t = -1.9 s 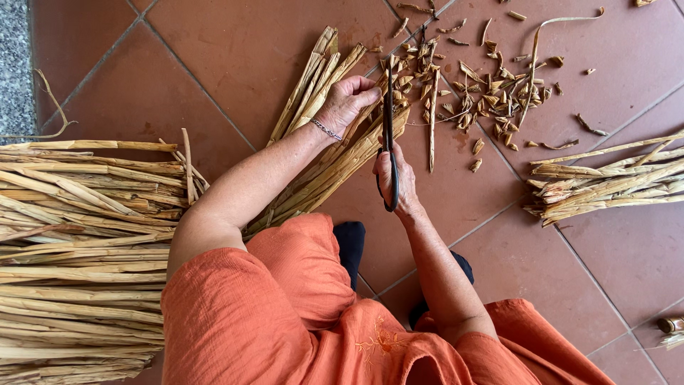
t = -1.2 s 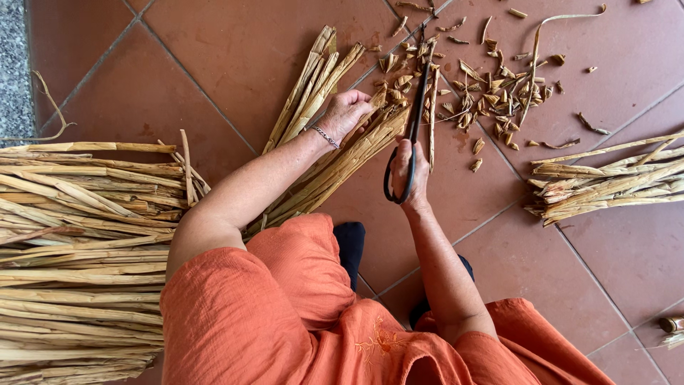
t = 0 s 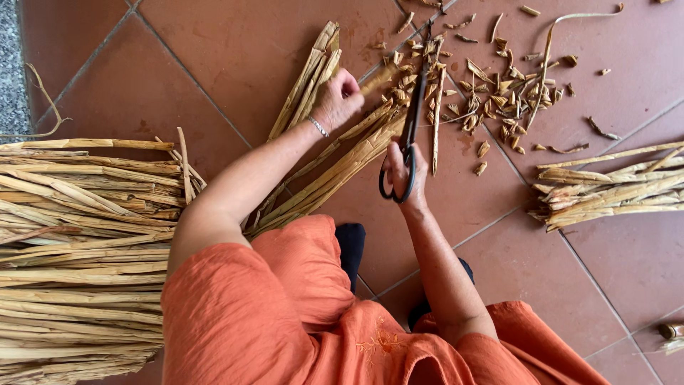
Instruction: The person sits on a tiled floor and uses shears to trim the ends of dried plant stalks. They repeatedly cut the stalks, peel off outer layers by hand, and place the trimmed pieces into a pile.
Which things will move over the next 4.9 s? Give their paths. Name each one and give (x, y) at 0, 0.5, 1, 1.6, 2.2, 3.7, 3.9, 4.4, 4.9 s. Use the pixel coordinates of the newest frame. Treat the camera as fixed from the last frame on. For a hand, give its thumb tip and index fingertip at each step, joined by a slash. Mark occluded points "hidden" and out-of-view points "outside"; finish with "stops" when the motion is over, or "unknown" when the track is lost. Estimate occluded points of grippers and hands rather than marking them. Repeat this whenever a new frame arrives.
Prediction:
black metal shears: (409, 130) (445, 123) (442, 124) (392, 133) (397, 131) (436, 116) (444, 114) (436, 117) (422, 134)
dried plant stalk: (326, 120) (344, 170) (345, 171) (339, 144) (345, 148) hidden hidden hidden hidden
dried plant stalk: hidden hidden hidden hidden (311, 107) (347, 151) (349, 152) (339, 175) (357, 158)
left hand: (358, 96)/(354, 92) (399, 136)/(396, 129) (396, 140)/(392, 128) (371, 82)/(369, 80) (375, 91)/(371, 92) (376, 125)/(387, 116) (388, 128)/(392, 124) (388, 133)/(385, 130) (390, 114)/(388, 114)
right hand: (393, 144)/(392, 141) (413, 132)/(434, 112) (406, 131)/(428, 114) (389, 146)/(391, 128) (387, 145)/(387, 138) (402, 127)/(419, 109) (406, 127)/(427, 107) (402, 131)/(421, 114) (395, 145)/(405, 134)

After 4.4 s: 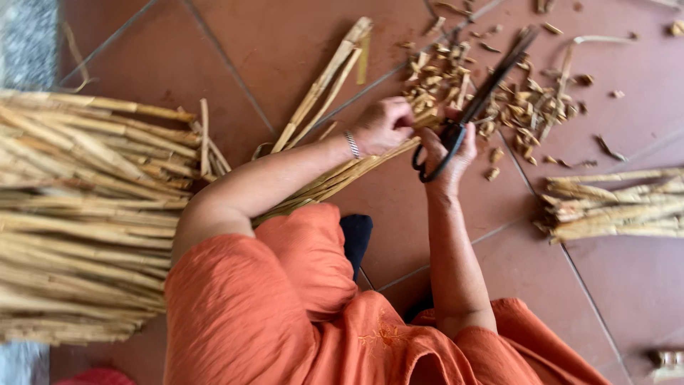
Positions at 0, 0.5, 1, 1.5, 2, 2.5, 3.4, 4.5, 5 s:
black metal shears: (462, 118) (445, 133) (408, 127) (407, 127) (418, 128) (407, 140) (450, 123) (413, 126) (406, 130)
dried plant stalk: (358, 163) (375, 150) (336, 128) (340, 144) (349, 145) hidden hidden hidden hidden
dried plant stalk: (324, 105) (324, 105) (324, 105) (324, 105) (324, 105) (324, 105) (362, 150) (354, 135) (358, 137)
left hand: (411, 129)/(408, 125) (414, 112)/(411, 112) (387, 70)/(388, 68) (394, 83)/(393, 86) (396, 90)/(393, 91) (388, 113)/(389, 107) (400, 118)/(405, 114) (394, 89)/(394, 86) (396, 94)/(396, 92)
right hand: (426, 127)/(447, 113) (416, 140)/(428, 131) (413, 139)/(397, 128) (399, 138)/(402, 125) (412, 135)/(402, 136) (410, 141)/(393, 150) (422, 130)/(436, 117) (402, 143)/(405, 127) (392, 146)/(404, 125)

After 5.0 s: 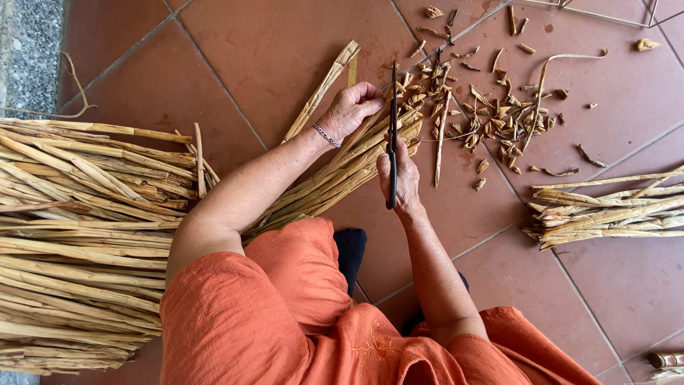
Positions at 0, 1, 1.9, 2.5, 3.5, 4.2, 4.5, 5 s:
black metal shears: (393, 137) (436, 132) (458, 122) (453, 119) (398, 130) (396, 135) stops
dried plant stalk: (307, 111) (307, 111) (352, 165) (356, 159) (351, 142) stops
left hand: (382, 103)/(382, 101) (362, 104)/(366, 98) (392, 140)/(381, 133) (406, 128)/(399, 132) (384, 85)/(385, 87) (375, 79)/(377, 80) (375, 79)/(376, 79) (379, 83)/(377, 93)
right hand: (380, 152)/(392, 132) (428, 136)/(417, 137) (424, 125)/(442, 112) (416, 131)/(436, 110) (385, 145)/(401, 124) (383, 148)/(400, 125) (378, 150)/(398, 125) (380, 150)/(395, 135)

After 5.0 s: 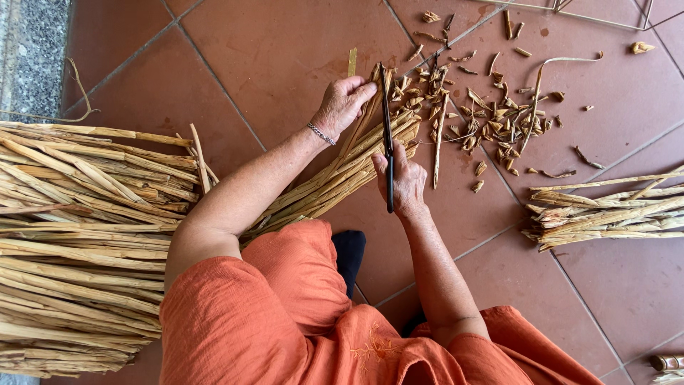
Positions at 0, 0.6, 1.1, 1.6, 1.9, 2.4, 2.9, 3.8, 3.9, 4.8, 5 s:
black metal shears: (387, 139) (458, 135) (475, 137) (436, 139) stops
small bundle of dried stalks: (331, 180) (331, 180) (351, 166) (324, 188) (210, 196) (6, 210) (315, 142) (334, 134) (325, 132) (337, 119) (337, 119)
dried plant stalk: (347, 143) (345, 160) hidden hidden hidden hidden hidden hidden hidden hidden hidden
wide dried plant stalk: hidden hidden hidden hidden hidden hidden (391, 135) (424, 104) (427, 106) (453, 106) (453, 61)
left hand: (374, 88)/(372, 98) (390, 131)/(388, 113) (350, 202)/(331, 143) (337, 193)/(333, 171) (229, 180)/(216, 146) (147, 212)/(118, 180) (330, 140)/(334, 108) (385, 135)/(373, 97) (392, 135)/(375, 84) (489, 70)/(491, 79) (446, 74)/(448, 60)
right hand: (375, 155)/(390, 139) (441, 138)/(452, 138) (457, 165)/(486, 142) (453, 160)/(466, 150) (429, 136)/(430, 124) (393, 136)/(395, 121) (417, 146)/(419, 140) (461, 78)/(464, 80) (462, 77)/(464, 78) outside outside

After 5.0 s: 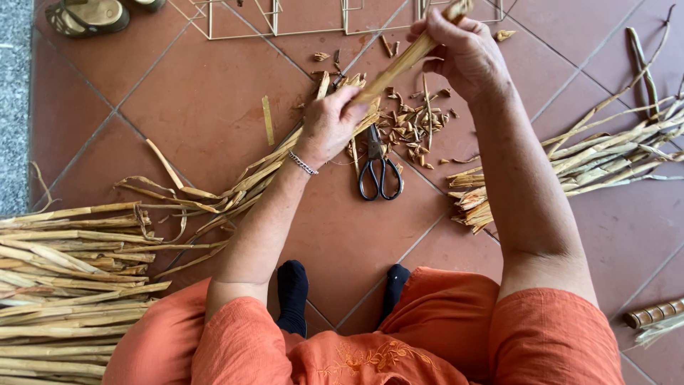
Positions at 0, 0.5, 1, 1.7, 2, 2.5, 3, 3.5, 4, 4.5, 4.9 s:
wide dried plant stalk: (369, 92) (288, 97) (285, 99) (283, 115) (320, 168) (292, 135) (322, 168) (323, 155) (318, 131) (318, 114) (360, 128)
left hand: (367, 103)/(366, 92) (311, 97)/(310, 71) (304, 95)/(308, 88) (310, 108)/(311, 92) (340, 126)/(344, 132) (322, 112)/(320, 100) (356, 133)/(354, 109) (367, 125)/(363, 113) (339, 137)/(337, 115) (328, 115)/(326, 95) (352, 133)/(354, 128)
right hand: (436, 16)/(426, 26) (377, 93)/(376, 84) (373, 111)/(376, 111) (373, 113)/(372, 118) (381, 96)/(379, 92) (377, 110)/(380, 112) (383, 108)/(380, 108) (371, 118)/(377, 120) (422, 85)/(418, 70) (378, 118)/(375, 110) (389, 101)/(391, 101)

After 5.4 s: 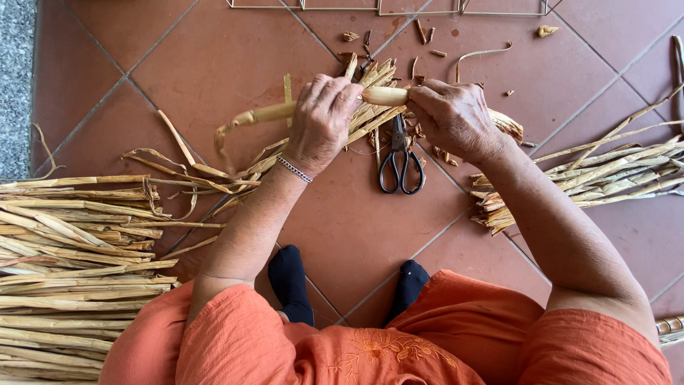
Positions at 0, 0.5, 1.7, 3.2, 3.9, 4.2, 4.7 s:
wide dried plant stalk: (363, 96) (396, 111) (400, 94) (395, 99) (403, 114) (396, 113) (393, 106)
left hand: (360, 99)/(358, 86) (386, 125)/(395, 99) (366, 118)/(363, 96) (377, 109)/(371, 98) (404, 130)/(403, 93) (396, 117)/(399, 99) (370, 112)/(369, 96)
right hand: (410, 103)/(413, 98) (418, 107)/(413, 98) (446, 88)/(445, 71) (417, 98)/(418, 95) (411, 109)/(417, 111) (405, 113)/(411, 117) (408, 110)/(402, 94)

